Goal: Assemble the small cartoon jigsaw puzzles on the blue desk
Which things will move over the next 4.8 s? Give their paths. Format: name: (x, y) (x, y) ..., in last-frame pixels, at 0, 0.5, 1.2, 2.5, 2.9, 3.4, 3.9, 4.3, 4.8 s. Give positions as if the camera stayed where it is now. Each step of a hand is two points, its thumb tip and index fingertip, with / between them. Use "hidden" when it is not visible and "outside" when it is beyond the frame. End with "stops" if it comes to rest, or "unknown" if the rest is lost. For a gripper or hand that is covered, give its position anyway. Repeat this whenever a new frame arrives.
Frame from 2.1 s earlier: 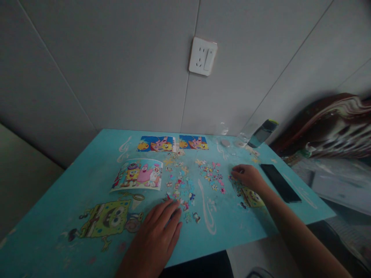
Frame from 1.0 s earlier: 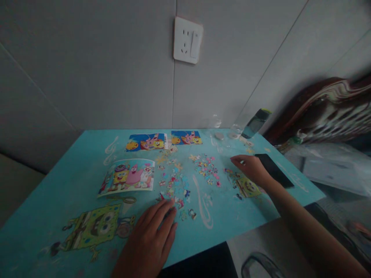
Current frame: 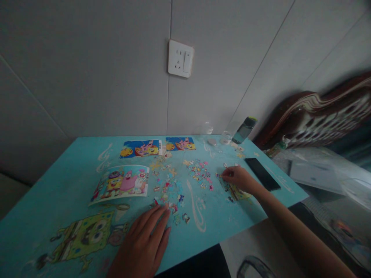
right hand: (223, 177)/(223, 178) (223, 173)/(221, 174) (220, 178)/(217, 175) (228, 183)/(226, 179) (228, 182)/(226, 180) (224, 173)/(222, 175) (235, 187)/(231, 185) (229, 189)/(228, 187) (222, 183)/(221, 184)

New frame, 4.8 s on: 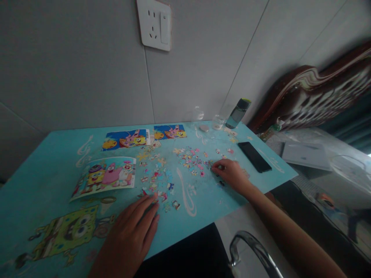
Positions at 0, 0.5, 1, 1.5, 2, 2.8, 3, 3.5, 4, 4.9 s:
right hand: (214, 169)/(213, 170) (227, 165)/(226, 163) (223, 166)/(223, 166) (220, 167)/(219, 166) (219, 153)/(219, 152) (216, 152)/(214, 149) (216, 152)/(213, 149) (214, 150)/(213, 149) (214, 148)/(214, 147) (163, 161)/(163, 162)

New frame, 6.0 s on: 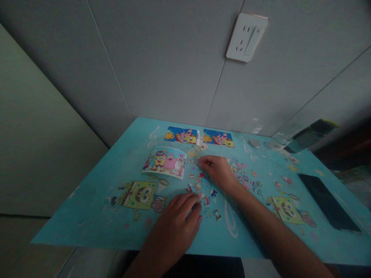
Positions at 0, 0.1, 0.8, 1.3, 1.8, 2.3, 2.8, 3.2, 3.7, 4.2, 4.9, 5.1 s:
right hand: (201, 164)/(197, 162) (197, 163)/(194, 163) (212, 162)/(207, 161) (215, 167)/(207, 165) (278, 179)/(272, 175) (285, 179)/(283, 177) (280, 186)/(277, 186) (276, 186)/(277, 186) (253, 174)/(251, 173) (253, 174)/(249, 173) (223, 174)/(220, 159) (227, 174)/(224, 159)

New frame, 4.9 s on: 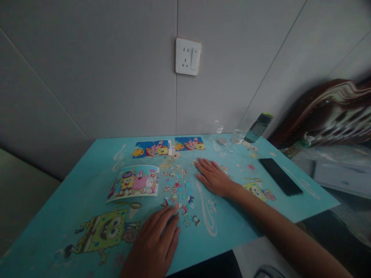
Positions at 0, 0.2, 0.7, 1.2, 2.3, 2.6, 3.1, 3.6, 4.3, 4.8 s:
bunch of pink and multicolored puzzle pieces: (216, 173) (217, 174) (227, 173) (230, 172) (246, 175) (249, 176) (253, 176) (254, 176) (249, 174) (251, 174)
right hand: (198, 177)/(194, 163) (201, 176)/(197, 163) (213, 174)/(209, 161) (209, 181)/(202, 167) (235, 174)/(229, 162) (240, 172)/(234, 160) (223, 193)/(214, 176) (233, 191)/(226, 173) (236, 171)/(234, 159) (235, 173)/(230, 159)

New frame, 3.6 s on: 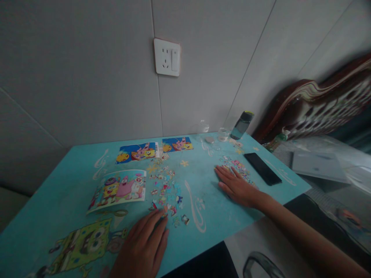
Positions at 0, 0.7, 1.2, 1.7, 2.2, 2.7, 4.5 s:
right hand: (220, 187)/(214, 170) (224, 168)/(221, 156) (222, 169)/(217, 156) (226, 167)/(222, 156) (215, 169)/(214, 168) (215, 169)/(216, 170) (219, 171)/(214, 161)

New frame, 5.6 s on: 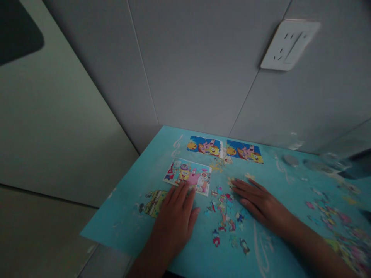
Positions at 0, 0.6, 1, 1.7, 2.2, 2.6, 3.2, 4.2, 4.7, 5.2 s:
right hand: (243, 202)/(231, 189) (252, 211)/(239, 194) (247, 200)/(236, 193) (252, 198)/(249, 197) (245, 204)/(242, 198) (244, 197)/(242, 196) (217, 168)/(215, 166) (245, 199)/(237, 194) (224, 234)/(225, 227) (227, 229)/(222, 222)

